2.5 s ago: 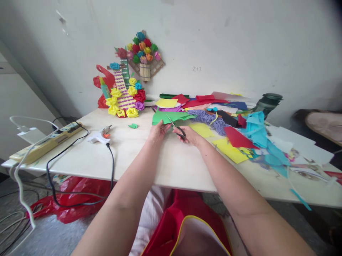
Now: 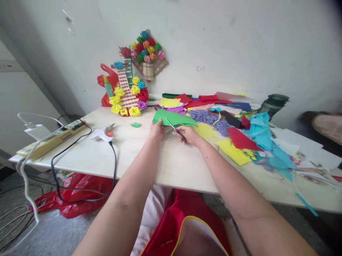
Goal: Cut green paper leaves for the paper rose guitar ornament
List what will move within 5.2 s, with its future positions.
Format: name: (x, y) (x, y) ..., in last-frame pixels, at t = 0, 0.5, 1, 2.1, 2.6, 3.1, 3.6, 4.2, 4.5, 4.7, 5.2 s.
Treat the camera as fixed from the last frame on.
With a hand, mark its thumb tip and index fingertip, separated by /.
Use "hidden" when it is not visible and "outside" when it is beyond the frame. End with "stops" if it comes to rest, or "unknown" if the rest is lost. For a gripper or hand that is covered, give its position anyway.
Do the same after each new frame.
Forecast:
right hand: (172, 135)/(175, 133) (172, 136)/(176, 127) (172, 137)/(174, 127) (174, 134)/(174, 137) (173, 136)/(178, 141) (174, 137)/(178, 139) (175, 136)/(179, 139) (177, 133)/(180, 136) (176, 133)/(181, 137) (176, 134)/(179, 137) (170, 139)/(174, 136)

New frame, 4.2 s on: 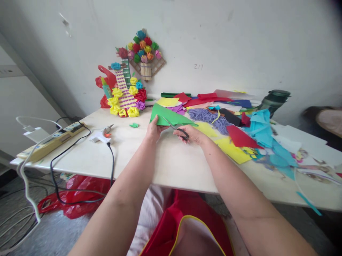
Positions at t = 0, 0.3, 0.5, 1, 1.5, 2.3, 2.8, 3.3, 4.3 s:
green paper sheet: (169, 117) (169, 116) (168, 116) (170, 117) (170, 118) (175, 110) (175, 107) (173, 108) (182, 106)
right hand: (174, 133)/(178, 136) (173, 133)/(178, 137) (173, 134)/(177, 137) (167, 139)/(172, 135) (170, 139)/(173, 127) (172, 137)/(180, 140) stops

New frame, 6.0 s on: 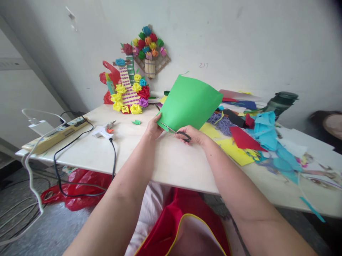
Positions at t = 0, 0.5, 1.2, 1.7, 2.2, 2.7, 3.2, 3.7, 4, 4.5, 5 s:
green paper sheet: (189, 104) (188, 103) (180, 109) (191, 106) (192, 107) (192, 109) (192, 113) (192, 116) stops
left hand: (162, 114)/(165, 112) (160, 113)/(163, 111) (161, 115)/(165, 114) (162, 115)/(166, 114) (162, 115)/(165, 114) (163, 116)/(166, 115) (165, 117)/(168, 118) stops

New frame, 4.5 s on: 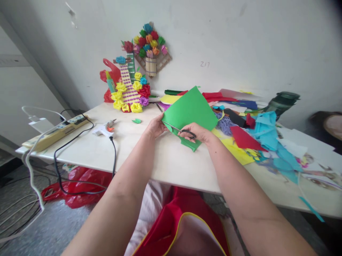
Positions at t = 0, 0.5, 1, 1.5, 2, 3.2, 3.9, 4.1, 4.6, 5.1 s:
black-handled scissors: (181, 132) (181, 132) (180, 132) (180, 132) (180, 132) (182, 126) (184, 124) stops
green paper sheet: (191, 115) (191, 116) (192, 117) (191, 117) (190, 118) (199, 117) (200, 120) (200, 120) (199, 123) (202, 122)
left hand: (164, 114)/(170, 115) (164, 115)/(170, 115) (164, 116)/(171, 116) (164, 116)/(170, 115) (164, 117)/(170, 115) (175, 121)/(175, 118) (178, 116)/(175, 120) (179, 116)/(175, 120) (180, 117)/(174, 121) (182, 119)/(177, 122)
right hand: (178, 135)/(180, 137) (178, 136)/(180, 137) (177, 135)/(182, 138) (177, 135)/(180, 137) (177, 136)/(181, 138) (176, 130)/(182, 132) (178, 127)/(183, 130) (178, 127)/(182, 129) (180, 126)/(185, 130) (181, 126)/(187, 130)

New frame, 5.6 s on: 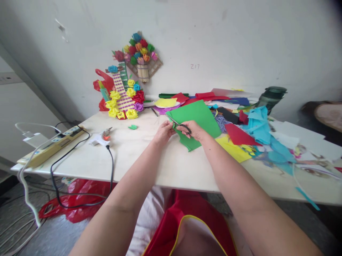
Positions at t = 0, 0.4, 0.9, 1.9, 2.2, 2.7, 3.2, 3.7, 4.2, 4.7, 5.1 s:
black-handled scissors: (180, 126) (179, 126) (180, 126) (180, 137) stops
green paper sheet: (195, 122) (195, 125) (199, 128) stops
small green paper leaf: hidden hidden (168, 122) (173, 125) stops
right hand: (175, 129)/(182, 131) (173, 130)/(178, 130) (177, 129)/(179, 128) (178, 126)/(176, 128) stops

